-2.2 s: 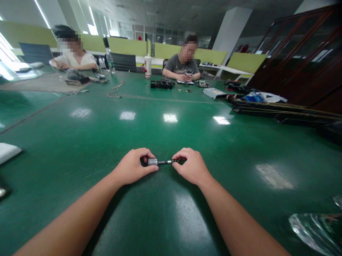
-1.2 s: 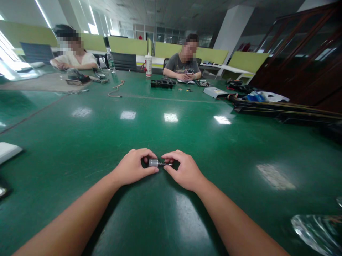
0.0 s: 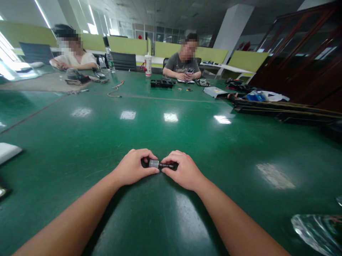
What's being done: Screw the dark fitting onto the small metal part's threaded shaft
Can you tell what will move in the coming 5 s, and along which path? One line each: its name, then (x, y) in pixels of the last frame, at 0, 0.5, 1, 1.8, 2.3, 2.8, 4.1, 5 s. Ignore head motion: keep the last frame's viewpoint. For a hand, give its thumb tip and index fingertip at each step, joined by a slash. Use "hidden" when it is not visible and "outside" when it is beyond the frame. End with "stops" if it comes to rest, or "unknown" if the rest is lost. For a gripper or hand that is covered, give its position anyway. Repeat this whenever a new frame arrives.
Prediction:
right hand: (164, 169)/(162, 166) (166, 168)/(164, 166) (169, 166)/(167, 165) (168, 166)/(162, 158) (168, 166)/(162, 160) (165, 169)/(161, 163) (167, 169)/(163, 167) (173, 164)/(168, 162)

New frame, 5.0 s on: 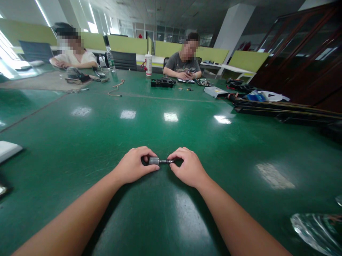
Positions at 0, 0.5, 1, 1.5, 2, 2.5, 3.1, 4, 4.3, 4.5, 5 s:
dark coiled fitting: (170, 161) (178, 159) (167, 164) (167, 165) (167, 165) (167, 165) (167, 165) (170, 163) (177, 159) (179, 158) (165, 163)
right hand: (173, 164)/(168, 161) (175, 163)/(170, 161) (167, 167)/(161, 158) (165, 168)/(160, 164) (165, 168)/(161, 165) (167, 168)/(162, 166) (165, 168)/(164, 166) (170, 166)/(167, 164) (174, 161)/(172, 160) (176, 160)/(173, 159) (168, 166)/(162, 155)

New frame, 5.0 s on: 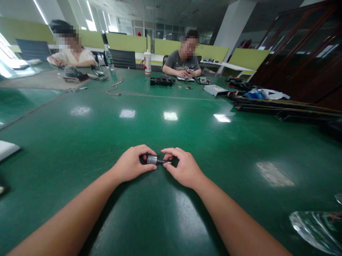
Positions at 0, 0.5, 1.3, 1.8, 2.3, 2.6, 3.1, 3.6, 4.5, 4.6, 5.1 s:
dark coiled fitting: (164, 162) (164, 161) (165, 162) (165, 162) (166, 162) (166, 161) (172, 159) (178, 157) (165, 161) stops
right hand: (167, 165)/(160, 154) (166, 162)/(160, 156) (165, 165)/(160, 163) (164, 165)/(162, 163) (165, 165)/(162, 163) (166, 164)/(162, 162) (171, 161)/(167, 159) (175, 160)/(171, 158) (165, 164)/(160, 158) (164, 165)/(160, 159) (162, 166)/(159, 162)

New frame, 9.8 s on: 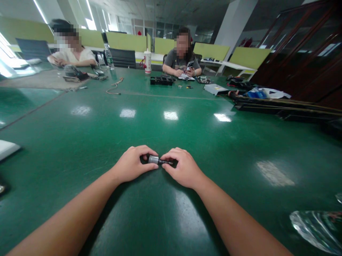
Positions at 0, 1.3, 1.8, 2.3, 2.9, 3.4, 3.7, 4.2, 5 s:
small metal cylinder part with shaft: (154, 160) (154, 159) (154, 159) (154, 159) (152, 155) stops
dark coiled fitting: (166, 162) (166, 161) (166, 161) (166, 160) (173, 156) (174, 155) (163, 158) stops
left hand: (157, 166)/(158, 158) (157, 165)/(157, 158) (157, 166)/(157, 159) (157, 165)/(157, 159) (155, 160)/(156, 155) (154, 157)/(155, 152) (154, 161)/(156, 154) stops
right hand: (164, 165)/(160, 162) (165, 163)/(163, 162) (164, 164)/(163, 162) (164, 163)/(162, 162) (169, 158)/(167, 156) (172, 156)/(169, 154) (166, 160)/(160, 151) (162, 161)/(159, 156) (162, 161)/(159, 156)

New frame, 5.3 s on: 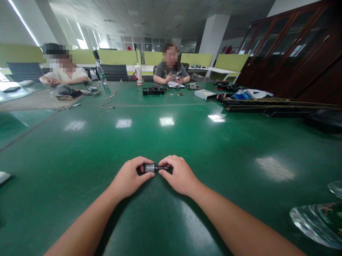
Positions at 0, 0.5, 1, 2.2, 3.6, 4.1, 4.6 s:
dark coiled fitting: (162, 168) (163, 166) (169, 162) (162, 168) (162, 167) (165, 164) (173, 159)
right hand: (161, 171)/(159, 168) (164, 168)/(162, 167) (168, 164)/(164, 162) (162, 170)/(158, 159) (162, 169)/(160, 167) (165, 166)/(162, 164) (173, 161)/(169, 159)

